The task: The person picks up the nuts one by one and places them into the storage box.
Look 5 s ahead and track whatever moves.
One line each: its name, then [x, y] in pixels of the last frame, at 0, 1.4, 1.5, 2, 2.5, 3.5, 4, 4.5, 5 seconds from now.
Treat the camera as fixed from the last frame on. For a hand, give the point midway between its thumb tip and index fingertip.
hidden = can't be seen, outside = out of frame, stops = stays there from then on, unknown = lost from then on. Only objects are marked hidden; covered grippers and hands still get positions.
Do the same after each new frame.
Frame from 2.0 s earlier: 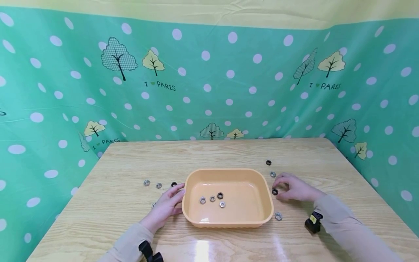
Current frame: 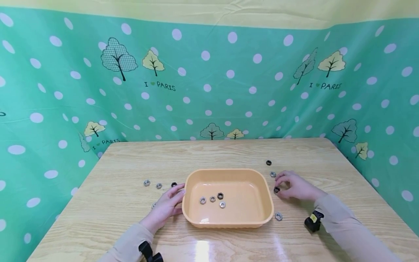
black hex nut: [277, 190] [277, 185] [276, 185] [274, 182] [271, 177] [263, 171] [258, 167] [248, 165] [239, 161]
right hand: [274, 193] [275, 187] [275, 187] [272, 184] [270, 179] [262, 172] [256, 168] [247, 165] [237, 163]

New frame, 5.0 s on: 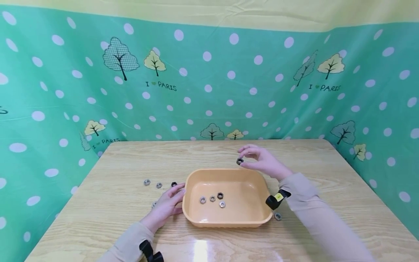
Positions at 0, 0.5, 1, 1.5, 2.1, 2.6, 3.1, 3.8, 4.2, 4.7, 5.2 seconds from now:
black hex nut: [240, 162] [229, 162] [226, 165] [221, 177] [216, 195] [213, 204] [214, 206] stops
right hand: [237, 163] [227, 164] [225, 167] [218, 179] [214, 198] [212, 208] [212, 210] [213, 210] [213, 209] [212, 206] [211, 197]

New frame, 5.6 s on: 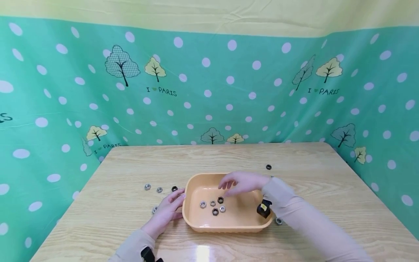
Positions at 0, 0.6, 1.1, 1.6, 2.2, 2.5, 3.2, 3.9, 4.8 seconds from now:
right hand: [220, 195] [233, 190] [246, 190] [247, 190] [255, 175] [265, 167] [270, 173] [268, 178] [272, 182]

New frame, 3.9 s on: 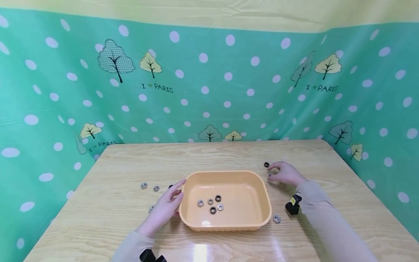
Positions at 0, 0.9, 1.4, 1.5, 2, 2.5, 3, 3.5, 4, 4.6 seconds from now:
silver hex nut: [270, 175] [271, 176] [271, 175] [271, 174] [270, 170] [266, 165] [263, 162] [259, 160] [252, 159] [245, 157]
right hand: [266, 176] [270, 180] [270, 178] [270, 178] [269, 173] [265, 166] [262, 164] [257, 162] [251, 161] [243, 159]

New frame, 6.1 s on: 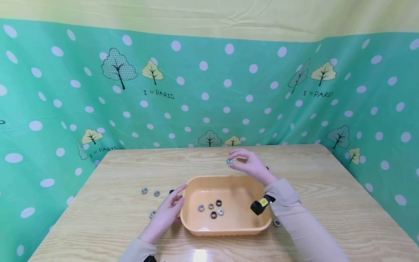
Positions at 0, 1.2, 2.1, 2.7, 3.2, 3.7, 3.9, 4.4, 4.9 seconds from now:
silver hex nut: [229, 161] [220, 175] [215, 196] [223, 199] [225, 198] stops
right hand: [227, 164] [218, 178] [213, 201] [223, 204] [226, 202] stops

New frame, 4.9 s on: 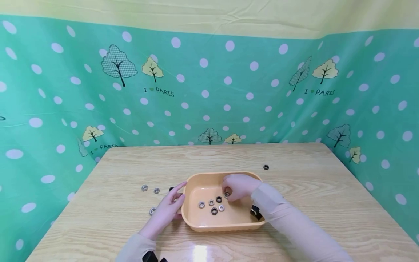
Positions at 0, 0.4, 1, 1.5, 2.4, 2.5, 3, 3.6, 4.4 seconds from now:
right hand: [226, 198] [228, 191] [240, 185] [251, 179] [270, 169] [271, 168] [266, 168] stops

